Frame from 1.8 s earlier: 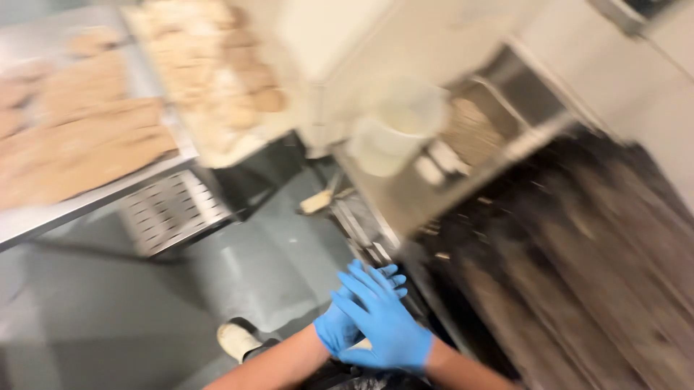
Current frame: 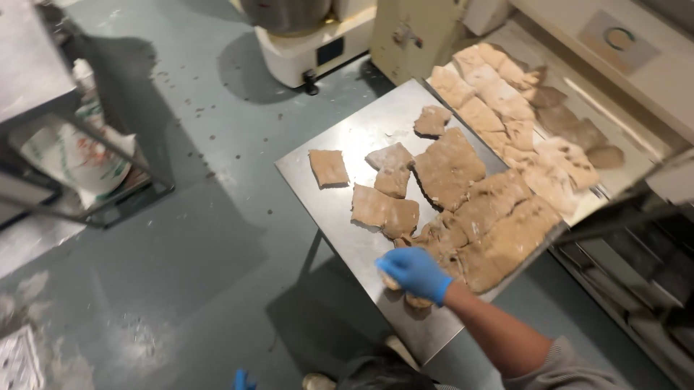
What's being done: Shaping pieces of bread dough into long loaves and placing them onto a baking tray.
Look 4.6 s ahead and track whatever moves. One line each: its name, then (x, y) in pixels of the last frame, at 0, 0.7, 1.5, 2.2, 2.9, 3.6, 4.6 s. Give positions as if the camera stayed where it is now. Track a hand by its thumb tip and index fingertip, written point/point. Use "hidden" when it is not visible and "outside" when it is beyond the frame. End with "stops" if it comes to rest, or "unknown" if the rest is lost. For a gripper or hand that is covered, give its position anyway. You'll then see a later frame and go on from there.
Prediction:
right hand: (379, 265)/(389, 270) (271, 160)/(275, 160) (305, 46)/(318, 48) outside outside outside outside

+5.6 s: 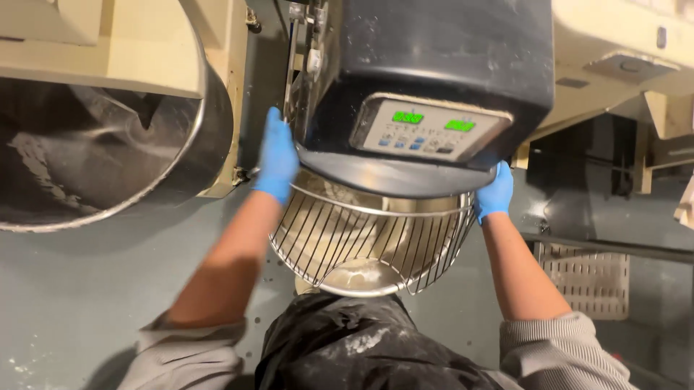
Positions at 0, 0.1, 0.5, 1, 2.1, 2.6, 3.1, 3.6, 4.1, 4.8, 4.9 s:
wire mixer bowl guard: (367, 241) (372, 249) (377, 248) (363, 242) (362, 243) (344, 237) (349, 244) (365, 239) (378, 236) (368, 242) (379, 246)
left hand: (275, 128)/(268, 114) (280, 135)/(268, 122) (279, 135)/(273, 126) (328, 244)/(301, 219) (397, 272)/(392, 267) (311, 267)/(316, 262) (312, 289)/(316, 280) (459, 267)/(469, 227) (500, 225)/(509, 209) (484, 233)/(505, 210) (482, 229)/(507, 209)
right hand: (494, 163)/(485, 157) (496, 164)/(486, 153) (501, 164)/(495, 157) (435, 148)/(429, 165) (441, 221)/(468, 209) (436, 233)/(460, 216) (472, 235)/(489, 227) (463, 234)/(497, 210) (444, 232)/(451, 224) (462, 240)/(466, 234) (506, 237)/(513, 225)

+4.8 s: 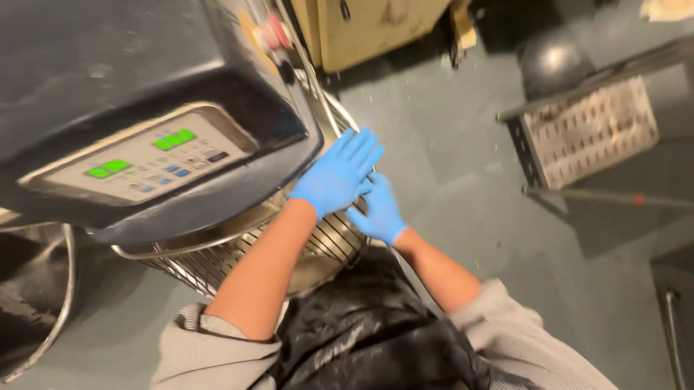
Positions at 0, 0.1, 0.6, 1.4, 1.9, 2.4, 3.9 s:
wire mixer bowl guard: (271, 249) (286, 246) (275, 233) (275, 233) (275, 233) (275, 233) hidden
left hand: (367, 185)/(377, 149) (359, 184)/(372, 151) (253, 309)/(234, 291) (176, 301)/(156, 291) (281, 282)/(283, 290) (512, 304)/(491, 307) outside
right hand: (349, 205)/(351, 195) (372, 189)/(372, 172) (210, 150)/(228, 158) (306, 169)/(302, 172) (511, 318)/(520, 325) (571, 358)/(571, 369) outside

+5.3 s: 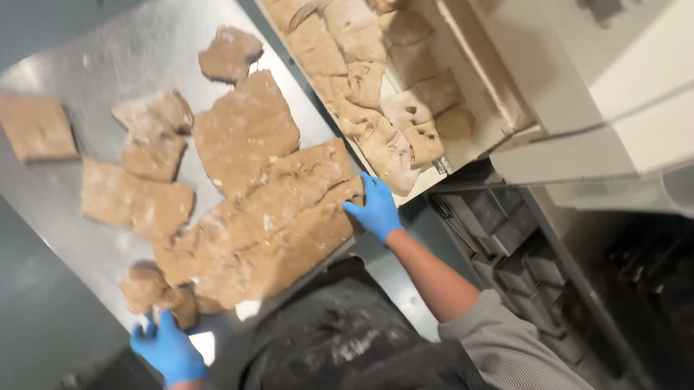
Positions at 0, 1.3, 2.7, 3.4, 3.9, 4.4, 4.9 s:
small round dough ball: (142, 287) (142, 287) (142, 287) (142, 287) (142, 287) (137, 262) hidden
folded brown dough lump: (179, 305) (39, 89) hidden (96, 86) (96, 86) (96, 86) hidden
thick squarish dough piece: (329, 217) (274, 171) (201, 49) stops
flat oblong dough piece: (260, 271) (260, 271) (260, 271) (253, 251) (153, 75) (149, 52) (149, 52)
floury dough lump: hidden hidden hidden hidden (108, 81) (101, 9) (101, 9)
left hand: (167, 311)/(149, 314) (208, 136)/(190, 98) unknown
right hand: (346, 206)/(365, 175) (297, 172)/(294, 151) (252, 173)/(248, 163) (265, 251)/(265, 230) (183, 48)/(186, 23) (431, 154)/(432, 151) (460, 135)/(472, 136)

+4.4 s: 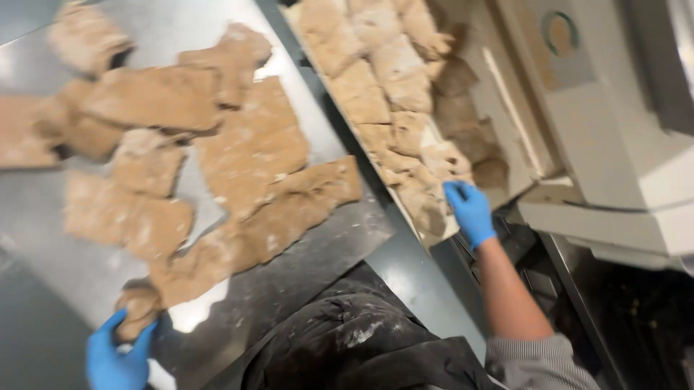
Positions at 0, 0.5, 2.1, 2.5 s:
rectangular brown dough piece: (323, 186) (323, 186) (490, 232) hidden
right hand: (447, 188)/(447, 183) (473, 160)/(484, 160) (490, 229)/(478, 218) (477, 253)/(475, 246)

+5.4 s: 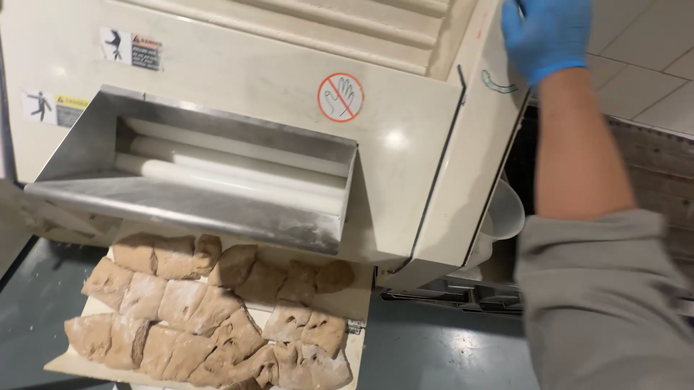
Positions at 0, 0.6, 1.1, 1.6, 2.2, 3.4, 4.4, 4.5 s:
rectangular brown dough piece: hidden (269, 381) outside outside outside (263, 341) hidden hidden
right hand: (516, 16)/(522, 17) (288, 331)/(267, 341) outside outside outside (261, 343)/(262, 316) outside outside

